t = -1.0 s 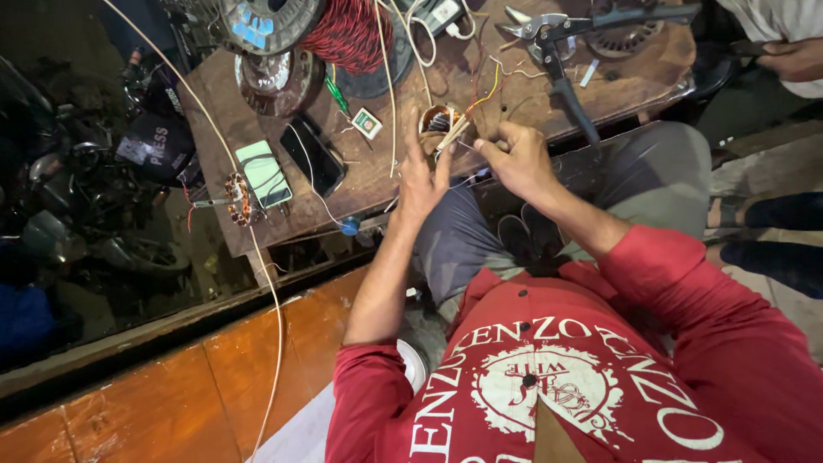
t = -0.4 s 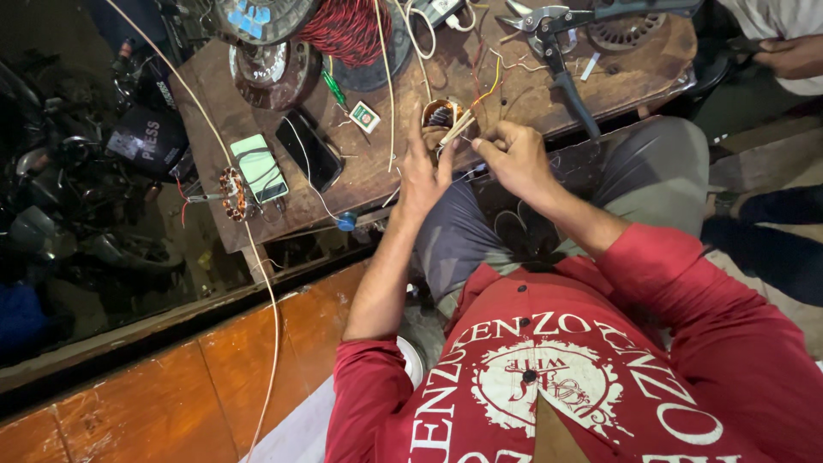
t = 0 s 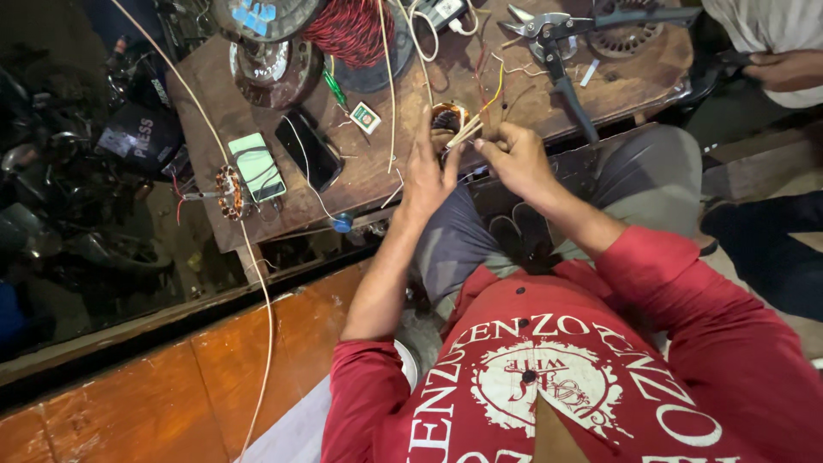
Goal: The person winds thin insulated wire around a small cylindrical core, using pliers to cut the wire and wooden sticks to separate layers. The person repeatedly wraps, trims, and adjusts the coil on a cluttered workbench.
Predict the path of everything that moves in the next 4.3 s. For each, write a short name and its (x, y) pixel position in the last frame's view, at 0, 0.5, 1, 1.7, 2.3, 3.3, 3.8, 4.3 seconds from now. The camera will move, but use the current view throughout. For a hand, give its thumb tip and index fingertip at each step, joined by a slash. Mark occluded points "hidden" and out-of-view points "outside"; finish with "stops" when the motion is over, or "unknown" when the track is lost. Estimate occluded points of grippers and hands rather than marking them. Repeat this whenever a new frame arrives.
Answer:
thin white binding thread: (469, 141) (483, 145) (491, 162) (480, 150) (483, 151) (483, 167) (456, 163) (557, 192)
left hand: (459, 147)/(422, 107) (468, 143)/(444, 118) (466, 142)/(452, 113) (460, 142)/(422, 107) (462, 142)/(427, 107) (468, 143)/(416, 117) (468, 145)/(415, 112) (460, 148)/(454, 136)
right hand: (480, 144)/(483, 146) (491, 131)/(487, 139) (506, 140)/(505, 142) (492, 140)/(494, 140) (487, 138)/(488, 140) (484, 172)/(473, 162) (470, 108)/(471, 99) (642, 188)/(667, 166)

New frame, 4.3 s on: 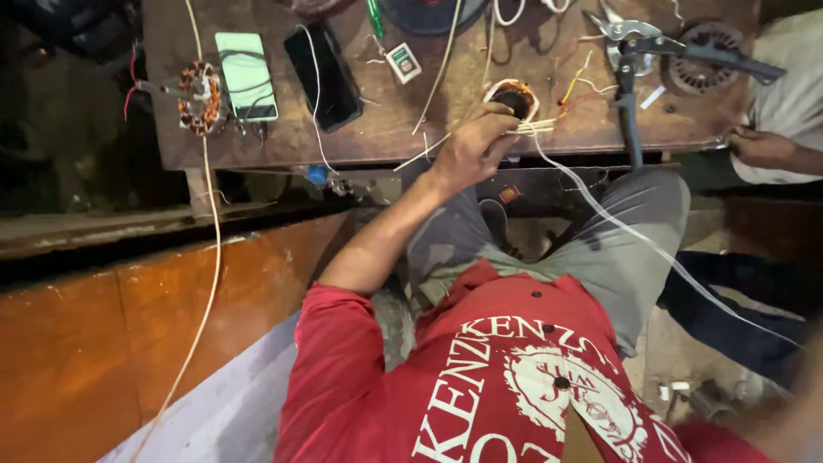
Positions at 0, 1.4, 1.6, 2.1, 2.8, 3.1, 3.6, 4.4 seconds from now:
small copper-wound stator with sleeved leads: (512, 104) (513, 108) (510, 107) (508, 109) (516, 111) (503, 109) (487, 122) (499, 121)
thin white binding thread: (604, 215) (536, 155) (563, 122) (527, 141) (593, 165) (641, 128) (619, 142) (585, 164)
left hand: (512, 139)/(514, 124) (515, 137)/(516, 128) (515, 139)/(519, 131) (517, 135)/(513, 130) (527, 139)/(514, 111) (518, 136)/(500, 112) (500, 149)/(487, 106) (507, 145)/(515, 115)
right hand: (702, 237)/(726, 222) (544, 122)/(543, 133) (540, 120)/(548, 121) (528, 141)/(524, 150) (550, 126)/(562, 111) (716, 161)/(731, 141) unknown

